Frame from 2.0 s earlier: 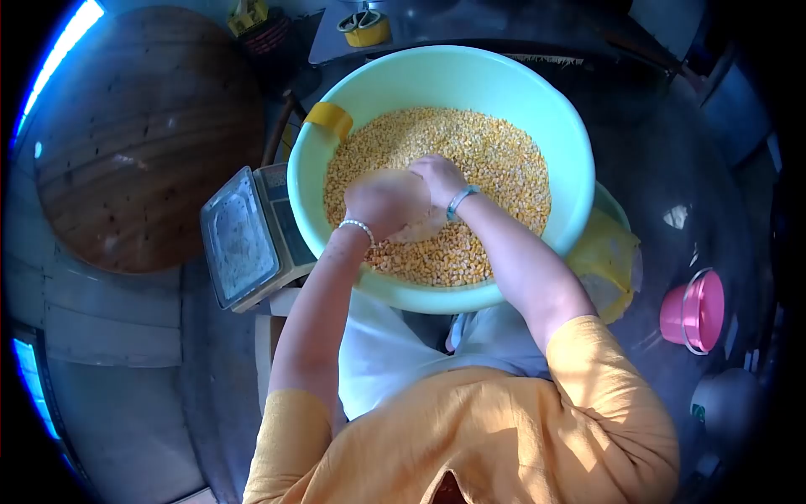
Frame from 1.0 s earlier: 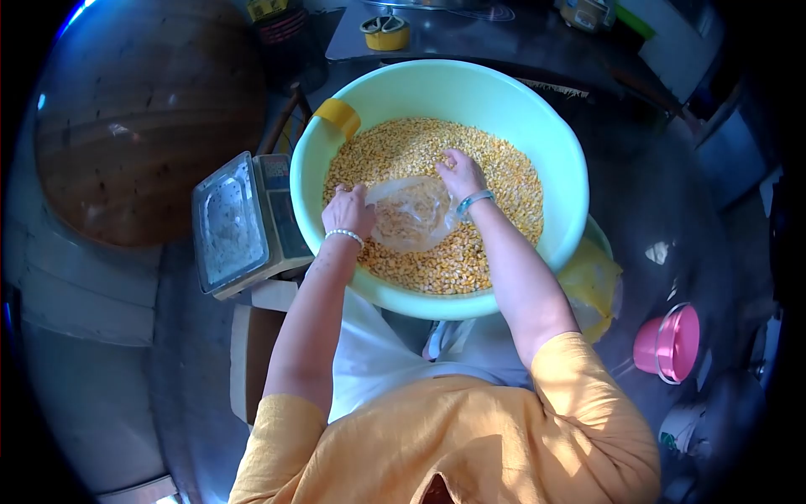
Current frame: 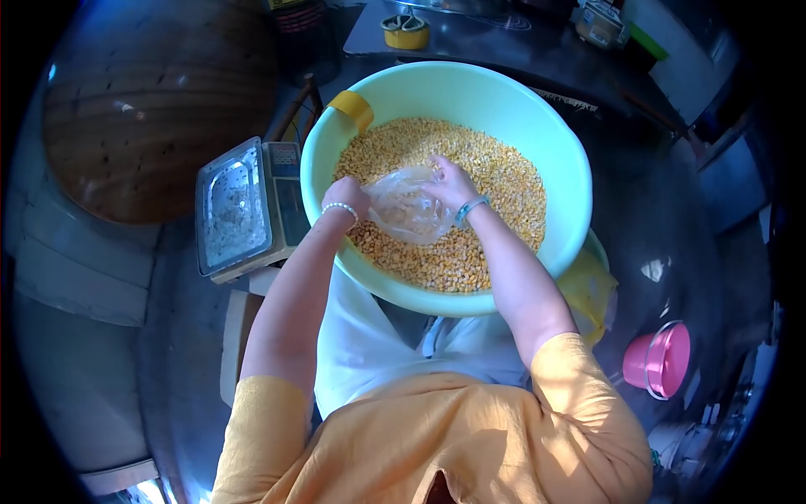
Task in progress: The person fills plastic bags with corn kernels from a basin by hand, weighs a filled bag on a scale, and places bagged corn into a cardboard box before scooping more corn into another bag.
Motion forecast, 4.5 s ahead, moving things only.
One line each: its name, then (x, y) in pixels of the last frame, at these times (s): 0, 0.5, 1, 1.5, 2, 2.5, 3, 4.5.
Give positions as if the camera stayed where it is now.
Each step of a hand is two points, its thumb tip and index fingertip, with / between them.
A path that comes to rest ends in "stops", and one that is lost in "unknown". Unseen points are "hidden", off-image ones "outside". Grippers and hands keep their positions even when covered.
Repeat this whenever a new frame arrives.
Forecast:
left hand: (368, 199)/(359, 198) (388, 221)/(384, 216) (377, 195)/(367, 174) (369, 196)/(364, 192) (378, 204)/(366, 201) (373, 209)/(367, 200) (367, 206)/(366, 199) (382, 203)/(367, 197)
right hand: (423, 185)/(430, 162) (416, 195)/(411, 188) (461, 188)/(462, 173) (454, 201)/(462, 200) (464, 183)/(468, 192) (395, 186)/(396, 193) (396, 210)/(387, 204) (449, 199)/(455, 200)

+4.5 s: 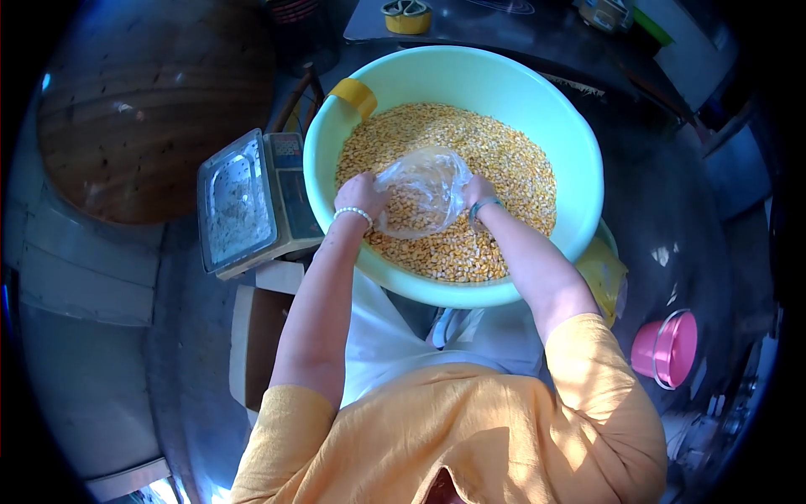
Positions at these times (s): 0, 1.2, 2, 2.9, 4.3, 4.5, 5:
right hand: (458, 187)/(464, 187) (402, 177)/(411, 177) (455, 133)/(450, 125) (465, 188)/(470, 182) (414, 179)/(417, 180) (422, 174)/(418, 175) (407, 238)/(401, 237)

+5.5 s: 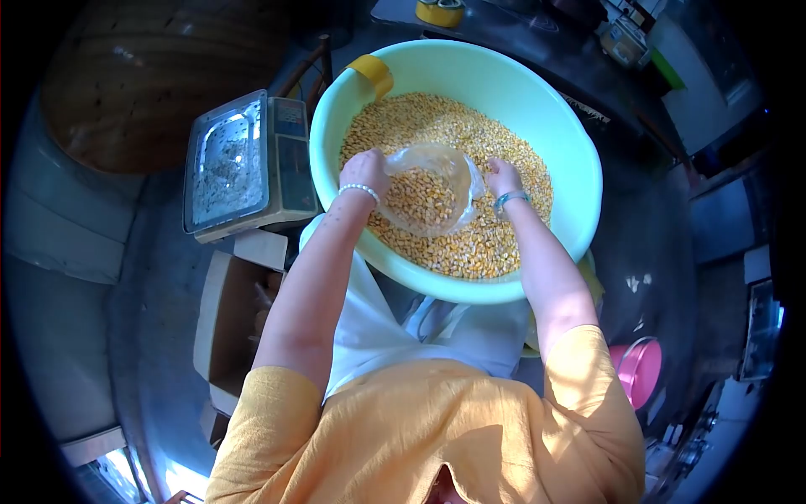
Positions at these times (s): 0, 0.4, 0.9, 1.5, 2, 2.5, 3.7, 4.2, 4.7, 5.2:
clear plastic bag: (427, 192) (424, 191) (426, 190) (427, 192) (419, 198) (421, 198) (426, 177) stops
right hand: (485, 165)/(489, 159) (458, 187)/(465, 180) (461, 179)/(467, 183) (482, 142)/(478, 151) (384, 171)/(387, 177) (410, 165)/(396, 164) (460, 179)/(467, 173) (461, 184)/(466, 182) (464, 178)/(465, 179) (482, 126)/(481, 139)

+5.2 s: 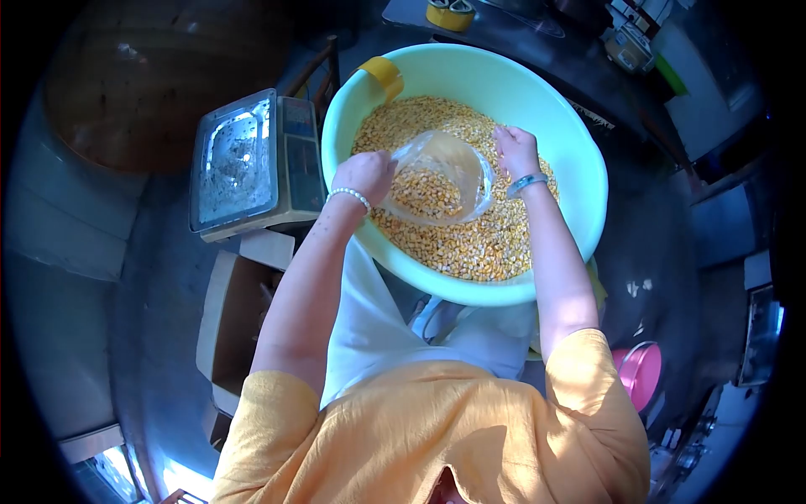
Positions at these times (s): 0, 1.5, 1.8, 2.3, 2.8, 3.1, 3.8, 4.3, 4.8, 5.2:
left hand: (394, 161)/(382, 171) (398, 169)/(384, 173) (399, 171)/(383, 174) (398, 172)/(382, 175) (395, 166)/(382, 172) (395, 168)/(382, 173) (392, 167)/(383, 171) (390, 168)/(382, 171) (397, 178)/(383, 172) (392, 173)/(382, 171)
right hand: (493, 131)/(492, 144) (505, 154)/(504, 148) (464, 180)/(469, 176) (463, 183)/(469, 183) (489, 158)/(490, 170) (458, 132)/(459, 142) (437, 152)/(432, 152) (503, 155)/(502, 150) (458, 182)/(464, 175) (462, 184)/(470, 193)

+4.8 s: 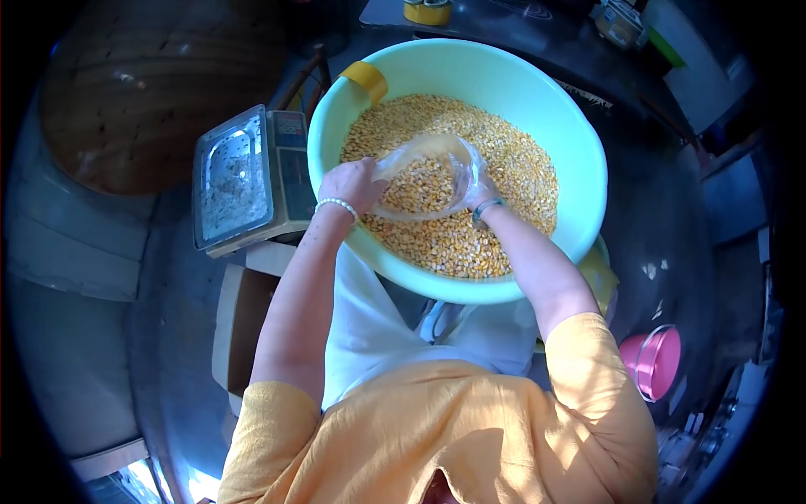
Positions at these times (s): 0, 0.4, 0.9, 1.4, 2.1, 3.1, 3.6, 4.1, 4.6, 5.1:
left hand: (382, 182)/(369, 177) (377, 177)/(368, 176) (371, 171)/(364, 171) (370, 171)/(364, 174) (363, 174)/(364, 164) (377, 177)/(368, 169) (367, 183)/(365, 170) (379, 181)/(368, 171) (372, 179)/(365, 173) (369, 177)/(364, 173)
right hand: (452, 177)/(459, 170) (454, 180)/(464, 187) (452, 187)/(461, 189) (482, 146)/(483, 159) (378, 166)/(379, 171) (473, 131)/(470, 126) (454, 181)/(459, 177) (462, 181)/(464, 184) (468, 179)/(471, 183) (459, 192)/(465, 191)

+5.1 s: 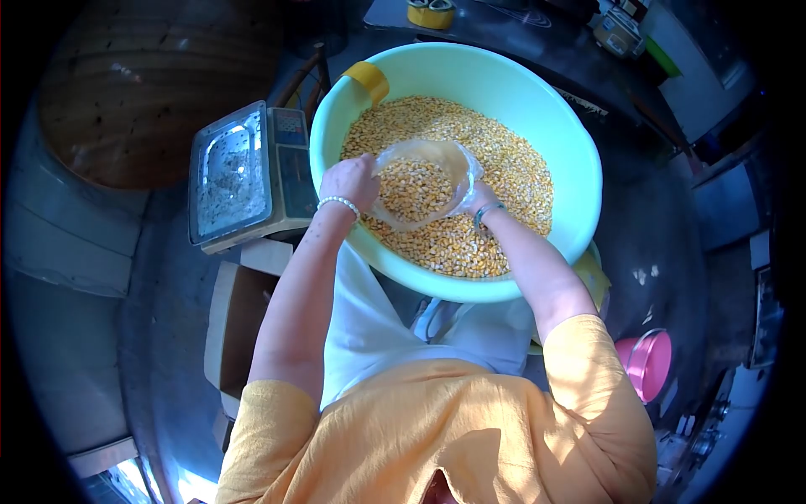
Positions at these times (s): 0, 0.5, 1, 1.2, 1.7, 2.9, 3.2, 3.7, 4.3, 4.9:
right hand: (457, 194)/(462, 193) (480, 118)/(479, 132) (384, 164)/(389, 164) (399, 160)/(393, 162) (468, 137)/(459, 132) (456, 187)/(459, 188) (475, 160)/(476, 172) (406, 157)/(417, 166) (438, 151)/(422, 140) (479, 171)/(477, 165)

